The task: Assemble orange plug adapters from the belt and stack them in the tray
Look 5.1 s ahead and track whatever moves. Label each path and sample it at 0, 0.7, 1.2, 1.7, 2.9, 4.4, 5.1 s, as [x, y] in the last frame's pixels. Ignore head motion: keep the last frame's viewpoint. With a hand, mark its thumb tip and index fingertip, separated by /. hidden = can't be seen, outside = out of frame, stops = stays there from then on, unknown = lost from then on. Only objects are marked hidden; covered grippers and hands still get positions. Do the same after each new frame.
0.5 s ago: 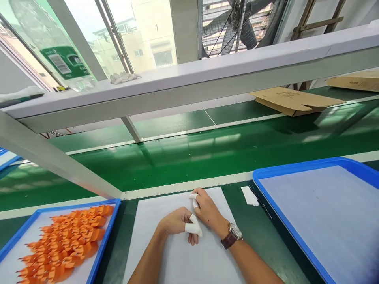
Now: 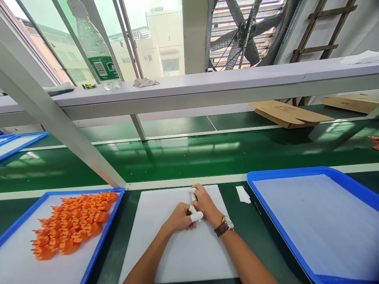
left hand: [201, 216]/[198, 223] [200, 221]/[197, 225] [197, 212]/[195, 224] [201, 220]/[200, 224] [200, 217]/[201, 220] [201, 218]/[204, 215] [200, 218]/[203, 214]

